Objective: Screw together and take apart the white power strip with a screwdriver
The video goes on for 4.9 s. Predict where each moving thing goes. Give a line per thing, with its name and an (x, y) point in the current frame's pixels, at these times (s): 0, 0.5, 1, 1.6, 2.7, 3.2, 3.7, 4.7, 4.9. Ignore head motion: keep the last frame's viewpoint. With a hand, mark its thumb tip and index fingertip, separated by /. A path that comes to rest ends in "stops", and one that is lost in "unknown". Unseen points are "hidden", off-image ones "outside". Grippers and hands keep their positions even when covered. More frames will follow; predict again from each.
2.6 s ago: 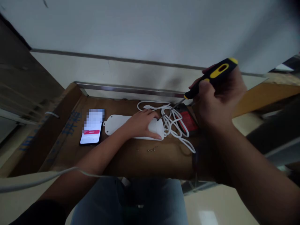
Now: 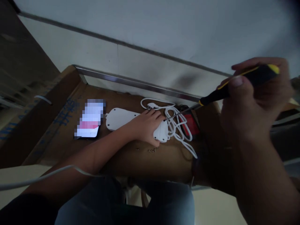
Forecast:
black and yellow screwdriver: (221, 92) (213, 93) (215, 92) (220, 88) (209, 82) (201, 83) (207, 83) (202, 82) (199, 85)
left hand: (157, 142)/(164, 121) (173, 134)/(170, 117) (170, 139)/(171, 118) (172, 118)/(176, 115) (179, 115)/(178, 114) (180, 117)/(166, 114) (179, 117)/(173, 115) (179, 115)/(174, 114) (178, 116)/(170, 116)
right hand: (231, 80)/(232, 66) (246, 86)/(238, 58) (233, 89)/(236, 61) (242, 84)/(259, 51) (199, 91)/(209, 77) (186, 98)/(201, 76) (193, 95)/(202, 74) (193, 97)/(196, 78) (188, 100)/(192, 86)

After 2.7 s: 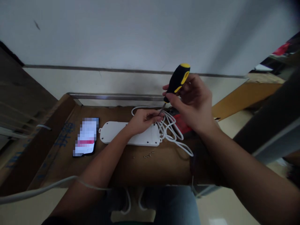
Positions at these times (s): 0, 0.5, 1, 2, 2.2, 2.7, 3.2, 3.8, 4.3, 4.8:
black and yellow screwdriver: (172, 88) (167, 89) (172, 89) (168, 89) (167, 91) (170, 88) (177, 91) (189, 92) (185, 96) (181, 97)
left hand: (163, 118)/(163, 117) (165, 119)/(153, 119) (164, 119)/(160, 118) (163, 118)/(161, 118) (163, 119)/(157, 120) (159, 135)/(154, 125) stops
right hand: (165, 97)/(173, 83) (159, 104)/(167, 84) (163, 101)/(168, 82) (163, 102)/(164, 86) (160, 105)/(164, 92) (165, 103)/(167, 86) (161, 98)/(175, 84) (179, 86)/(187, 75) (204, 71)/(192, 71) (204, 77)/(183, 71)

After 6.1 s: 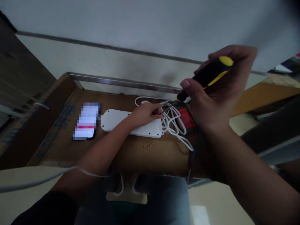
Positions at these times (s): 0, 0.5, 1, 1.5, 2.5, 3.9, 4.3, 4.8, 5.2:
black and yellow screwdriver: (195, 83) (190, 80) (194, 83) (194, 80) (191, 83) (185, 84) (184, 84) (183, 87) (178, 96)
left hand: (162, 117)/(157, 116) (163, 117)/(158, 116) (163, 116)/(158, 117) (162, 115)/(158, 116) (162, 117)/(159, 116) (161, 117)/(160, 116) (161, 116)/(160, 116) (162, 139)/(162, 120) (159, 130)/(162, 118)
right hand: (184, 82)/(210, 61) (179, 82)/(211, 58) (193, 73)/(216, 61) (196, 78)/(204, 54) (201, 72)/(208, 61) (185, 81)/(191, 62) (181, 80)/(194, 62) (185, 82)/(192, 64) unknown

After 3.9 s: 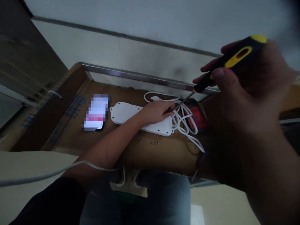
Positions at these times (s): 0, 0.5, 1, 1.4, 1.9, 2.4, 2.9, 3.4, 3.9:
black and yellow screwdriver: (210, 77) (207, 78) (208, 81) (202, 90) (194, 102) (187, 103) (223, 85) (219, 84) (217, 85)
small metal screw: (160, 140) (160, 140) (160, 140) (160, 140) (160, 140) (160, 141) (168, 132) stops
left hand: (172, 114)/(170, 113) (171, 113)/(170, 113) (171, 136)/(172, 117) (169, 127)/(172, 115) (169, 126)/(172, 115) (168, 126)/(173, 115) (161, 112)/(176, 117) (162, 115)/(174, 121) (165, 116)/(172, 123)
right hand: (212, 73)/(220, 53) (206, 73)/(222, 53) (212, 74)/(224, 53) unknown

